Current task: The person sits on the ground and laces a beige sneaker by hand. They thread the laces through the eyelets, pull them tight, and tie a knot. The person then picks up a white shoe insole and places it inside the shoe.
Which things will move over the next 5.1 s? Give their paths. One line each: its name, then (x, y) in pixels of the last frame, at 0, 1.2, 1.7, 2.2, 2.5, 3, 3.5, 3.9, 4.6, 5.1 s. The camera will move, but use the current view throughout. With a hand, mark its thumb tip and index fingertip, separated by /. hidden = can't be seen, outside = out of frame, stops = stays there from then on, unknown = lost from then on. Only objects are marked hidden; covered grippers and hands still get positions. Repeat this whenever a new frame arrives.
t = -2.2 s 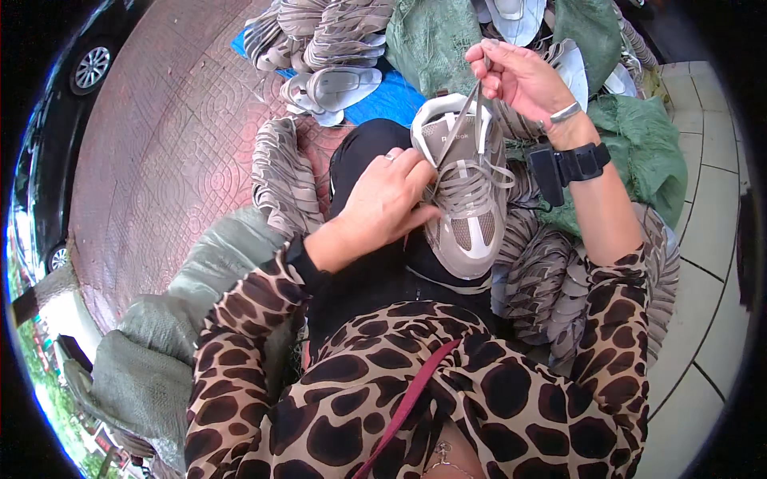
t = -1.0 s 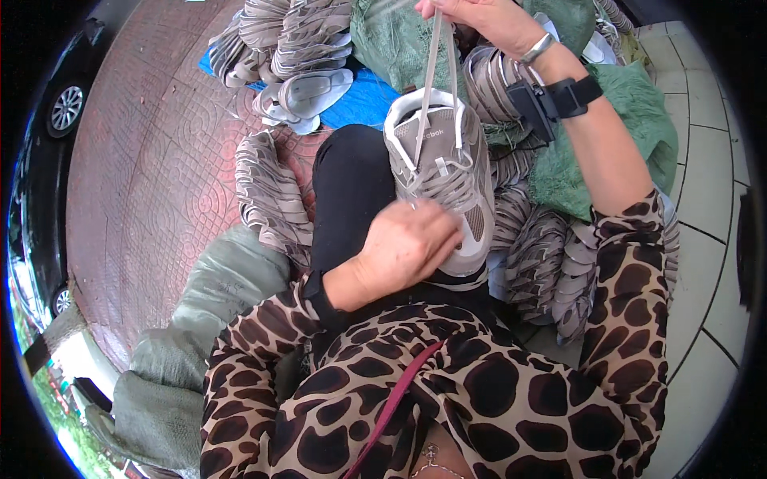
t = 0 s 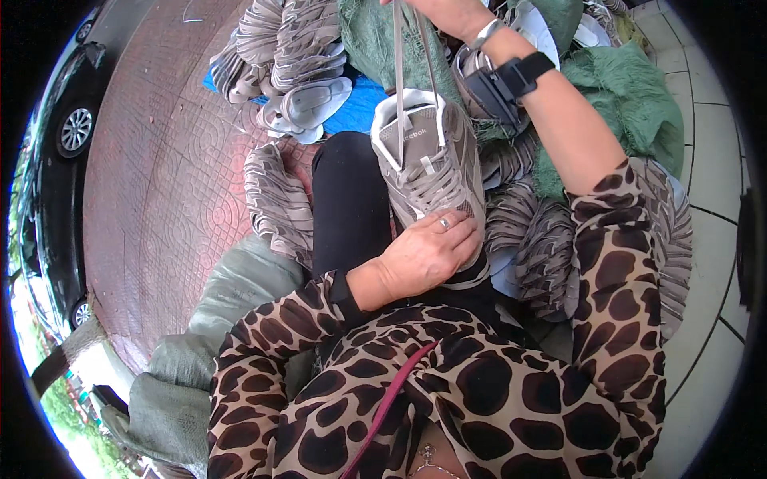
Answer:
laced beige sneaker upper: (431, 177) (425, 190) (438, 192) (429, 196) (426, 192) (419, 199) (421, 216) (431, 193) stops
beige shoelace: (431, 180) (425, 185) (439, 186) (429, 194) (423, 191) (416, 192) (418, 208) (430, 184) stops
left hand: (461, 256)/(480, 232) (392, 173)/(384, 168) (422, 180)/(412, 172) (400, 205)/(401, 197) (386, 194)/(381, 188) (408, 113)/(423, 133) (327, 45)/(385, 60) (158, 222)/(174, 202) (356, 161)/(361, 150) (385, 177)/(381, 173)
right hand: outside/(389, 0) outside outside (452, 2)/(432, 17) outside outside (423, 118)/(413, 137) (685, 149)/(680, 138) (465, 141)/(468, 142) (451, 143)/(461, 147)

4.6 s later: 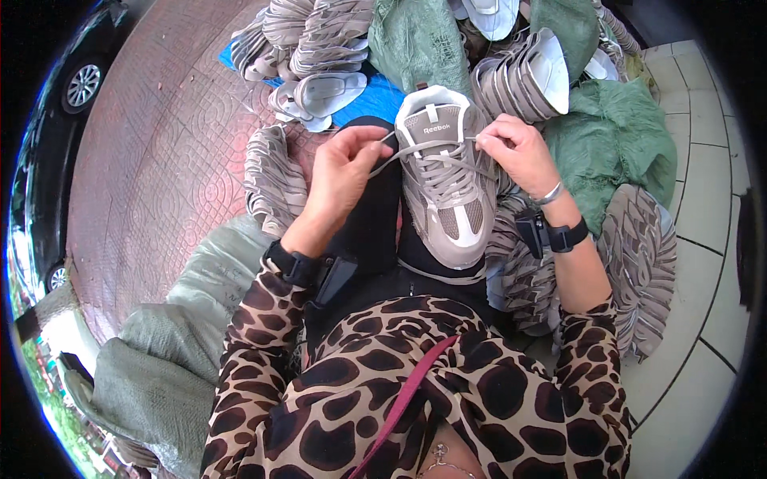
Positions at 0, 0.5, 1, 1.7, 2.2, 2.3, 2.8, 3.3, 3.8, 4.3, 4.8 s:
left hand: (379, 142)/(383, 134) (403, 163)/(398, 158) (410, 157)/(420, 137) (423, 100)/(412, 98) (423, 35)/(420, 40) (426, 14)/(421, 21) outside/(452, 2) (305, 114)/(317, 116) (452, 132)/(450, 123) (451, 137)/(454, 123) (440, 128)/(439, 120)
right hand: (482, 141)/(484, 143) (470, 140)/(479, 145) (472, 139)/(469, 118) outside (457, 24)/(446, 21) (443, 24)/(429, 25) outside (542, 129)/(532, 98) (480, 137)/(463, 104) (467, 128)/(465, 107) (474, 129)/(467, 102)

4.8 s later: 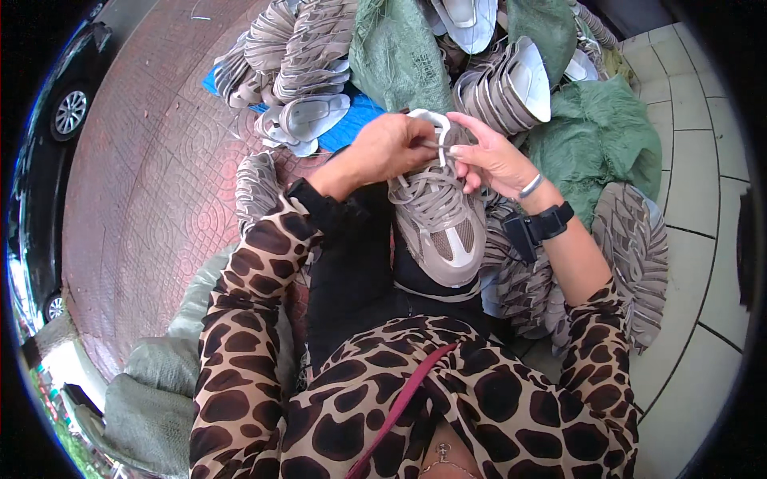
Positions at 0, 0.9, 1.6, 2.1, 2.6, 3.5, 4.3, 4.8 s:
laced beige sneaker upper: (439, 201) (424, 221) (429, 212) (438, 193) (427, 203) (431, 207) (433, 210) (421, 180)
beige shoelace: (434, 194) (400, 185) (419, 197) (417, 200) (420, 193) (429, 196) (428, 196) (418, 169)
left hand: (425, 150)/(423, 142) (196, 163)/(203, 149) (395, 175)/(389, 179) (395, 183)/(395, 167) (312, 97)/(307, 102) (398, 209)/(390, 196) (399, 230)/(406, 201) (439, 250)/(439, 209)
right hand: (458, 150)/(449, 121) (408, 180)/(399, 166) (427, 206)/(428, 199) (418, 212)/(414, 209) (422, 197)/(421, 198) (460, 173)/(457, 167) (476, 173)/(461, 148) (455, 194)/(445, 182)

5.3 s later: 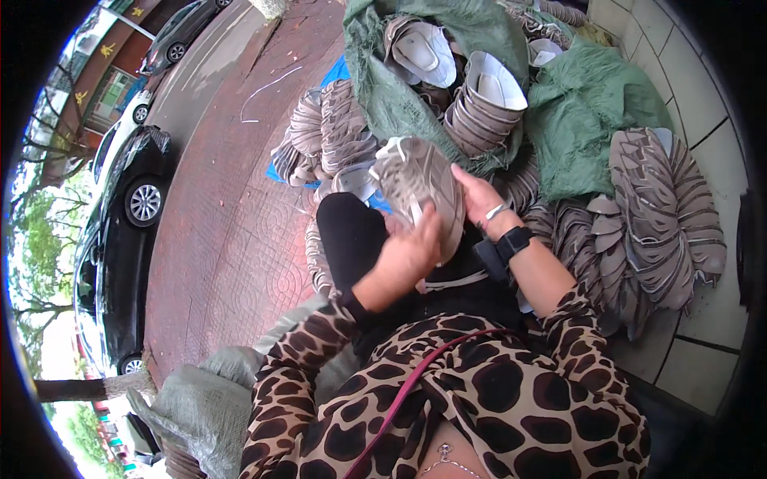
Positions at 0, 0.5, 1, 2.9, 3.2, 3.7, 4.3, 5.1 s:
laced beige sneaker upper: (419, 194) (371, 197) (467, 225) (534, 91) (532, 87) (502, 85) (531, 113) (531, 113)
beige shoelace: (410, 182) (359, 190) (452, 235) hidden hidden hidden hidden (529, 126)
unlaced beige sneaker uppers: (351, 180) (351, 180) (351, 180) (351, 180) (346, 178) (331, 183) (378, 189) (408, 265)
nested stack of beige sneaker uppers: (485, 105) (485, 105) (485, 105) (522, 130) (517, 129) (501, 130) (479, 163) (479, 163)
left hand: (429, 237)/(431, 207) (341, 193)/(337, 178) (435, 238)/(434, 181) (348, 203)/(314, 198) (344, 196)/(319, 190) (325, 214)/(305, 212) (339, 236)/(323, 184) (358, 235)/(360, 209)
right hand: (452, 170)/(440, 174) (403, 225)/(399, 192) (517, 177)/(486, 188) (532, 95)/(536, 101) (520, 102)/(527, 103) (500, 97)/(504, 78) (452, 205)/(444, 184) (460, 267)/(467, 260)

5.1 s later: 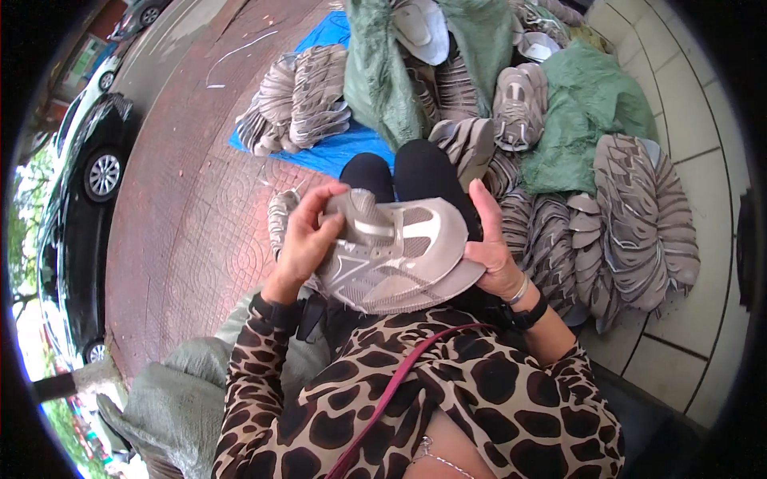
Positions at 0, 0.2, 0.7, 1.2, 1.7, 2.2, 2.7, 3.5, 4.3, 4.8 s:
laced beige sneaker upper: (519, 105) (519, 105) (519, 105) (519, 105) (519, 105) (519, 105) (519, 105) (514, 111) (464, 19) (470, 31)
unlaced beige sneaker uppers: (393, 254) (397, 262) (402, 139) (421, 197) (417, 190) stops
nested stack of beige sneaker uppers: (463, 146) (463, 146) (463, 146) (463, 146) (458, 155) (470, 117) (459, 70) (458, 72) (451, 74) (459, 84)
left hand: (338, 218)/(342, 189) (335, 215)/(333, 186) (354, 122)/(368, 100) (412, 147)/(410, 129) (423, 124)/(423, 113) (449, 101)/(450, 102) (444, 69)/(464, 56) (449, 78)/(465, 70) (463, 31)/(467, 25) (460, 76)/(476, 69)
right hand: (451, 259)/(460, 253) (446, 281)/(453, 270) (428, 205)/(423, 198) (468, 218)/(468, 201) (445, 170)/(455, 171) (467, 131)/(473, 131) (434, 81)/(436, 78) (514, 121)/(526, 122) (435, 49)/(442, 36) (479, 99)/(473, 105)

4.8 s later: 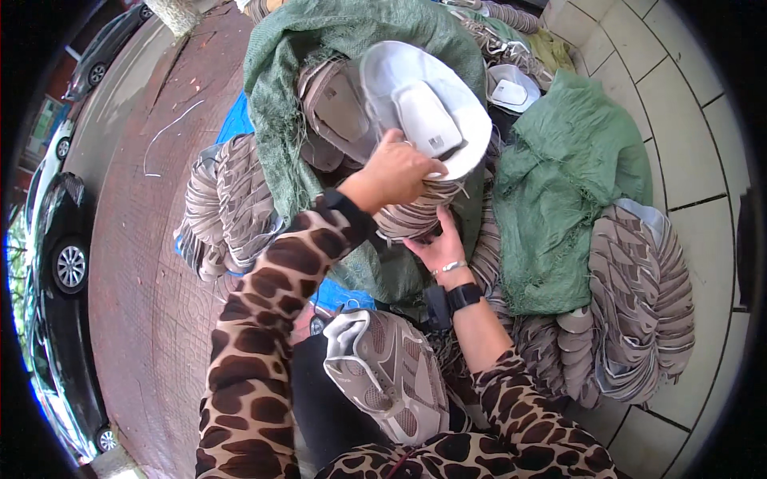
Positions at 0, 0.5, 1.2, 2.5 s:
laced beige sneaker upper: (424, 110) (343, 143) (357, 130) (349, 227)
nested stack of beige sneaker uppers: (415, 198) (418, 174) (396, 213) (400, 291)
left hand: (416, 193)/(437, 173) (391, 209)/(403, 159) (412, 191)/(413, 169) (357, 355)/(342, 324)
right hand: (443, 210)/(435, 206) (461, 195)/(470, 186) (422, 169)/(439, 136) (330, 329)/(330, 310)

